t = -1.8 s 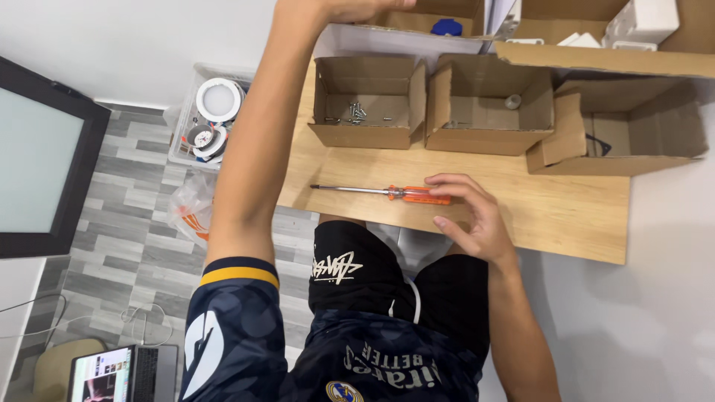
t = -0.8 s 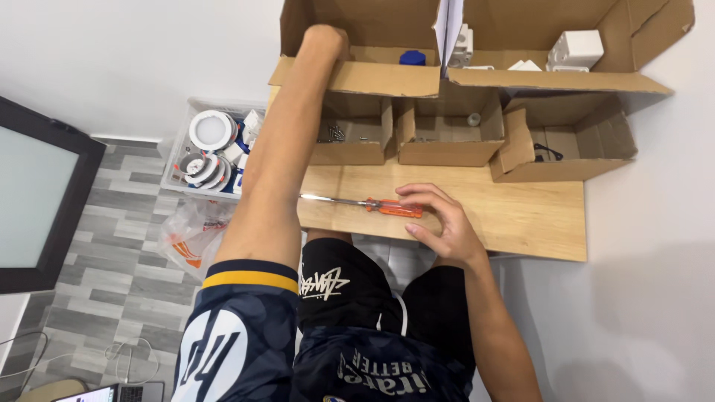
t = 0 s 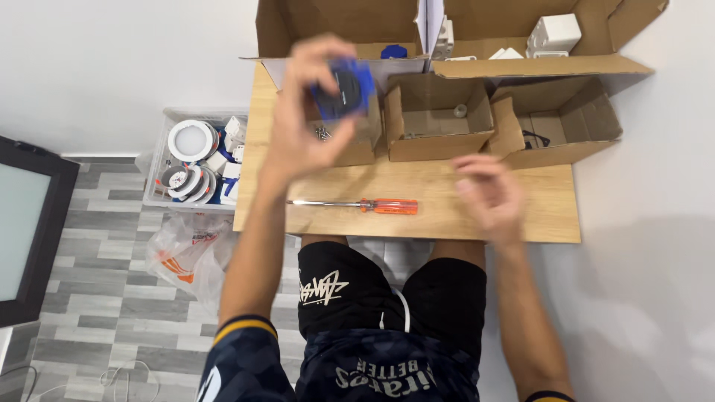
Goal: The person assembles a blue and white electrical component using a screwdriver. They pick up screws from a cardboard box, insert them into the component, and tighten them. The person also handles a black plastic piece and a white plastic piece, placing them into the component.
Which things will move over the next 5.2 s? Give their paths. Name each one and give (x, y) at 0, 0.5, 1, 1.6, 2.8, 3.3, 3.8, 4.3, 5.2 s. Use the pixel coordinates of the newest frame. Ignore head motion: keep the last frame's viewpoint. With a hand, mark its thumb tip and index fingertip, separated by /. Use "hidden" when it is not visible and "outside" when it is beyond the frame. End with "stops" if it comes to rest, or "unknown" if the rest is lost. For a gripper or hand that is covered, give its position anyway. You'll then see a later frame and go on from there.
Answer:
blue and black socket insert: (341, 89) (416, 224) (424, 230) (427, 224) (437, 209) (437, 209) (441, 213) stops
black square gasket: hidden hidden hidden (532, 123) (438, 260) (445, 222) (448, 214) (443, 214) (441, 214)
left hand: (357, 115)/(335, 95) (427, 241)/(436, 214) (434, 245)/(445, 226) (434, 246)/(442, 216) (425, 256)/(432, 258) (436, 223)/(439, 227) (441, 240)/(442, 189) (444, 243)/(438, 191) (443, 242)/(438, 193)
right hand: (463, 187)/(463, 179) (525, 135)/(525, 120) (533, 137)/(529, 138) (557, 118)/(557, 98) (459, 258)/(465, 243) (446, 245)/(449, 240) (458, 229)/(463, 226) (455, 226)/(457, 223) (456, 224)/(454, 222)

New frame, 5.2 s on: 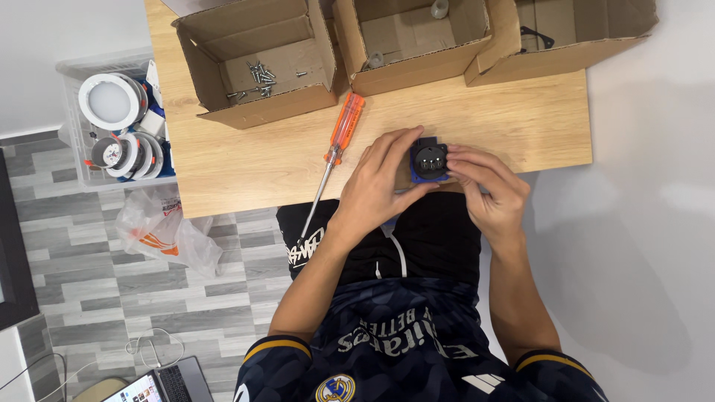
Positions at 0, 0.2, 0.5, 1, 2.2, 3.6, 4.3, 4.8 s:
blue and black socket insert: (429, 160) (429, 159) (429, 159) (424, 159) (418, 158) (420, 161) (387, 154) (366, 144)
black square gasket: (431, 160) (431, 159) (430, 158) (425, 160) (419, 160) (420, 162) (387, 153) (365, 143)
left hand: (436, 190)/(424, 133) (443, 196)/(434, 145) (432, 188)/(430, 170) (428, 183)/(419, 173) (421, 189)/(409, 170) (423, 178)/(414, 137) (402, 178)/(411, 135) (369, 169)/(387, 125)
right hand: (451, 170)/(448, 168) (450, 170)/(445, 169) (447, 170)/(444, 168) (438, 173)/(439, 173) (445, 148)/(435, 135) (440, 157)/(441, 150) outside unknown

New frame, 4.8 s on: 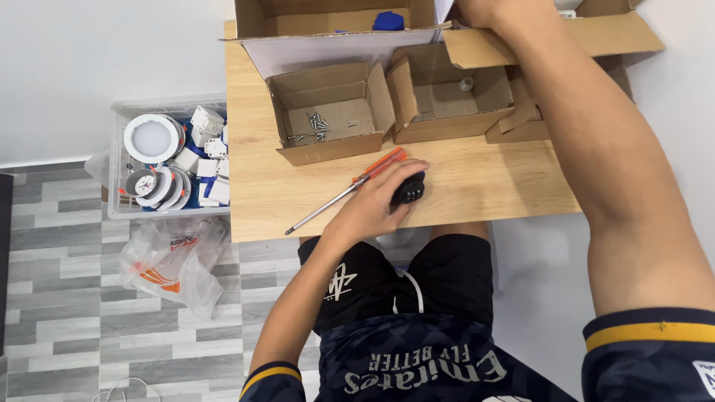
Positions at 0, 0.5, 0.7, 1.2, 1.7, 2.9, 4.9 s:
blue and black socket insert: (408, 188) (404, 191) (397, 192) (396, 187) (406, 182) (437, 189) (436, 184)
white plastic housing: hidden hidden (532, 74) (443, 181) (433, 184) (441, 195) (433, 190)
left hand: (408, 209)/(429, 173) (412, 212)/(420, 173) (414, 209)/(416, 174) (404, 202)/(415, 170) (423, 210)/(411, 166) (453, 211)/(455, 181) (447, 72)/(461, 88)

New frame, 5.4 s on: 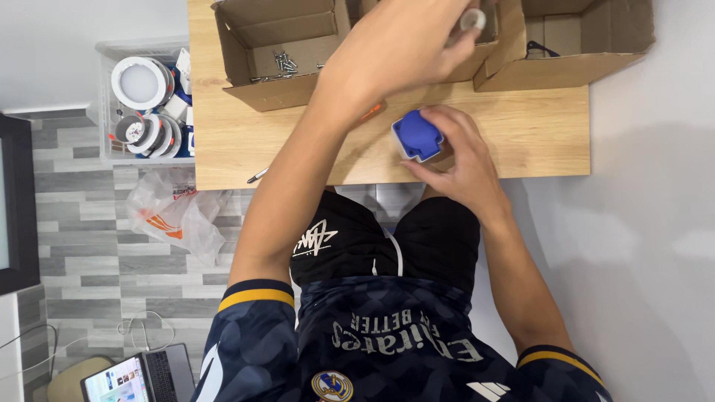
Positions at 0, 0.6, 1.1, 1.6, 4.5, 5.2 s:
blue and black socket insert: (418, 134) (423, 137) (413, 137) (418, 139) hidden (319, 181)
white plastic housing: (413, 140) (420, 143) (407, 143) (411, 144) (368, 207) (319, 189)
small white round plug: (474, 20) (349, 144) (352, 155) (372, 147) hidden hidden
left hand: (465, 35)/(452, 36) (357, 161)/(353, 135) (360, 168)/(356, 148) (381, 157)/(380, 146) (358, 203)/(360, 192) (329, 210)/(314, 169)
right hand: (405, 169)/(423, 118) (434, 177)/(441, 121) (410, 169)/(412, 117) (414, 171)/(421, 117) unknown

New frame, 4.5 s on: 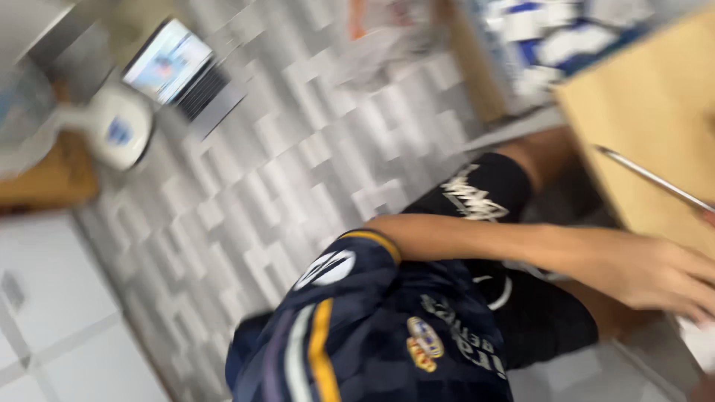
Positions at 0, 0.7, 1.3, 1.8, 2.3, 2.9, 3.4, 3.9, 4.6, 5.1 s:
orange-handled screwdriver: (695, 202) (695, 202) (681, 198) outside outside outside outside outside outside outside
white plastic housing: (700, 338) outside outside (713, 200) outside outside outside outside stops
left hand: (700, 325)/(699, 313) outside (687, 268)/outside (682, 217)/outside (713, 299)/outside outside outside outside outside outside

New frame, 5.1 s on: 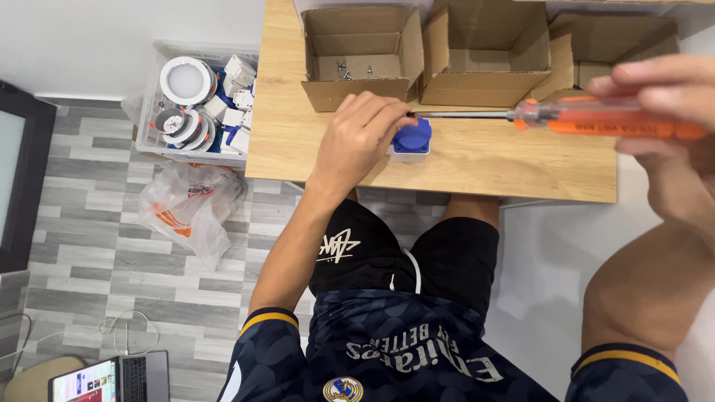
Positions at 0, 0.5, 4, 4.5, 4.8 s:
orange-handled screwdriver: (542, 115) (518, 42) (465, 62) (462, 63) (468, 57)
small metal screw: (409, 114) (429, 100) (450, 115) (440, 121) (446, 119)
left hand: (416, 122)/(407, 117) (431, 110)/(430, 110) (437, 171)/(434, 133) stops
right hand: (645, 137)/(659, 101) (596, 9)/(539, 28) (484, 51)/(453, 26) (432, 32)/(496, 32) (443, 43)/(489, 39)

